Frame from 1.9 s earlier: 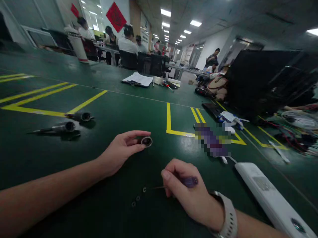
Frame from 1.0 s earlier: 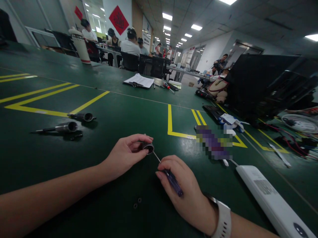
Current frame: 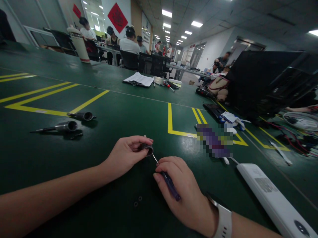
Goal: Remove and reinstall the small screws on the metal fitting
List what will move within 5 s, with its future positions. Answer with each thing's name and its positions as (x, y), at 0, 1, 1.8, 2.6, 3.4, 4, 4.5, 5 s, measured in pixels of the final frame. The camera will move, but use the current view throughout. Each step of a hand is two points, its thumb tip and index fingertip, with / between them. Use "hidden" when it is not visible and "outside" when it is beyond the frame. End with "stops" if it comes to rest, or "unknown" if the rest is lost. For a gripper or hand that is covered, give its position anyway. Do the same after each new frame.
cylindrical metal fitting: (148, 150) (146, 147) (150, 141) (150, 151) (150, 153) (150, 154) (148, 143) (151, 143)
purple-handled screwdriver: (168, 181) (177, 174) (182, 192) (181, 182) (175, 188) (172, 188) (176, 185) (180, 206)
small ring washer: (140, 198) (140, 198) (148, 198) hidden hidden hidden hidden hidden
small ring washer: (136, 204) (136, 204) (136, 204) (136, 204) (136, 204) (136, 204) (136, 204) (145, 202)
left hand: (152, 150)/(154, 144) (150, 149)/(152, 140) (153, 148)/(155, 135) (152, 154)/(156, 143) (151, 153)/(159, 146) (151, 153)/(158, 148) (151, 149)/(150, 135) (153, 149)/(153, 135)
right hand: (159, 178)/(154, 175) (164, 170)/(158, 163) (157, 184)/(164, 211) (166, 171)/(161, 173) (161, 176)/(156, 178) (160, 177)/(154, 177) (157, 181)/(153, 208) (154, 192)/(158, 220)

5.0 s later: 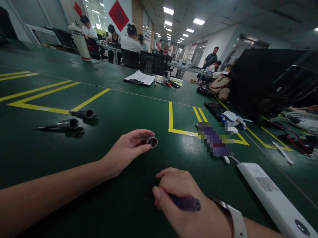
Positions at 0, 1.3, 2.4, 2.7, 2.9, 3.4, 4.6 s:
cylindrical metal fitting: (152, 141) (153, 152) (154, 154) (152, 152) stops
purple-handled screwdriver: (180, 203) (177, 185) (172, 191) (173, 189) (173, 190) (175, 190) (180, 186)
left hand: (153, 147)/(154, 134) (153, 153)/(157, 147) (152, 156)/(158, 150) (152, 153)/(157, 148) (153, 152)/(157, 146) (154, 152)/(157, 145) (156, 151)/(157, 144)
right hand: (154, 189)/(158, 216) (164, 172)/(159, 178) (159, 176)/(154, 179) (161, 176)/(157, 182) (161, 174)/(156, 180) (162, 175)/(157, 180) (167, 171)/(160, 174)

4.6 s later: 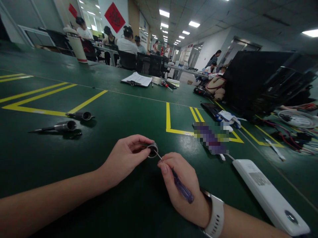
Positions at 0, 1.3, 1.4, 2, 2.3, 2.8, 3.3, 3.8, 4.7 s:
cylindrical metal fitting: (152, 150) (151, 151) (148, 147) (137, 132) (131, 135) (137, 133) (136, 135) (137, 137) (135, 135)
purple-handled screwdriver: (178, 182) (173, 187) (179, 181) (175, 135) (168, 143) (162, 148) (161, 140) (165, 143) (160, 139)
left hand: (154, 150)/(155, 144) (152, 150)/(152, 148) (150, 146)/(152, 142) (143, 139)/(144, 128) (143, 139)/(140, 137) (145, 132)/(140, 135) (145, 134)/(139, 138) stops
right hand: (165, 169)/(158, 172) (161, 173)/(155, 176) (163, 169)/(158, 173) (162, 132)/(163, 135) (158, 135)/(155, 144) (152, 142)/(149, 150) (157, 135)/(152, 141) (154, 138)/(149, 144) (157, 135)/(151, 141)

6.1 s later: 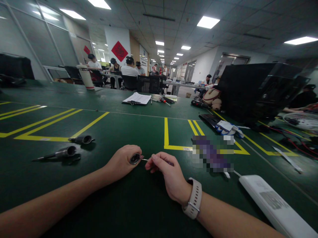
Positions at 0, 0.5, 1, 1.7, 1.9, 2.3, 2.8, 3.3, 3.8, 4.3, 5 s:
cylindrical metal fitting: (135, 159) (135, 156) (133, 157) (133, 156) (133, 154) (135, 157) (134, 154) (133, 153) (135, 154) (145, 152) (141, 150)
purple-handled screwdriver: (159, 162) (160, 166) (157, 161) (159, 161) (159, 160) (159, 161) (162, 161) (163, 159) (168, 148) (166, 157) (164, 152)
left hand: (141, 157)/(138, 161) (141, 155)/(137, 159) (141, 158)/(137, 161) (141, 156)/(137, 160) (141, 155)/(137, 157) (140, 156)/(137, 159) (140, 154)/(136, 157) (140, 153)/(137, 156) (143, 156)/(139, 157) (151, 154)/(148, 156) (149, 149)/(146, 152)
right hand: (152, 154)/(147, 163) (149, 160)/(145, 167) (153, 155)/(147, 162) (152, 154)/(146, 162) (153, 154)/(147, 161) (155, 152)/(149, 161) (159, 152)/(153, 162) (161, 151)/(156, 160) (162, 142)/(164, 149) (155, 154)/(155, 161) (164, 145)/(161, 153)

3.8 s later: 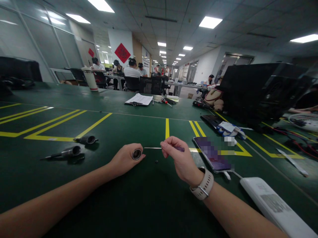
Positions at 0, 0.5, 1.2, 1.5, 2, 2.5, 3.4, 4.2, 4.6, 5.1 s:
cylindrical metal fitting: (137, 154) (146, 153) (143, 150) (145, 154) (145, 153) (144, 153) (144, 152) (146, 156) stops
purple-handled screwdriver: (168, 149) (166, 158) (164, 153) (167, 157) (168, 154) (166, 154) (166, 153) (169, 154) (169, 154) (174, 153)
left hand: (145, 156)/(140, 157) (152, 154)/(149, 157) (150, 150)/(147, 152) (147, 154)/(148, 157) (150, 153)/(148, 156) (150, 154)/(148, 156) (151, 154)/(148, 155) (148, 155)/(149, 157) stops
right hand: (162, 143)/(164, 149) (155, 155)/(155, 162) (164, 146)/(161, 153) (159, 150)/(159, 161) (163, 147)/(163, 156) (164, 146)/(163, 153) (165, 145)/(163, 152) (164, 146)/(163, 154) (166, 146)/(166, 154) (170, 145)/(172, 153)

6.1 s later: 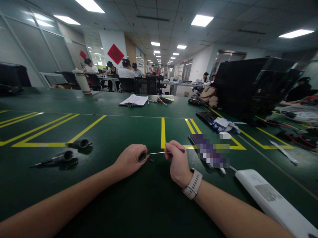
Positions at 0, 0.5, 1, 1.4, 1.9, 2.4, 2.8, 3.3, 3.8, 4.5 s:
purple-handled screwdriver: (168, 152) (164, 154) (163, 155) (159, 153) (162, 155) (163, 157) (162, 154) (159, 155) (161, 154) (167, 146)
right hand: (165, 144)/(167, 153) (160, 146)/(160, 156) (157, 147)/(156, 157) (156, 147)/(155, 155) (156, 148)/(156, 158) (157, 149)/(157, 159) (157, 146)/(156, 156) (158, 146)/(157, 153) (159, 147)/(161, 154) (160, 145)/(159, 144)

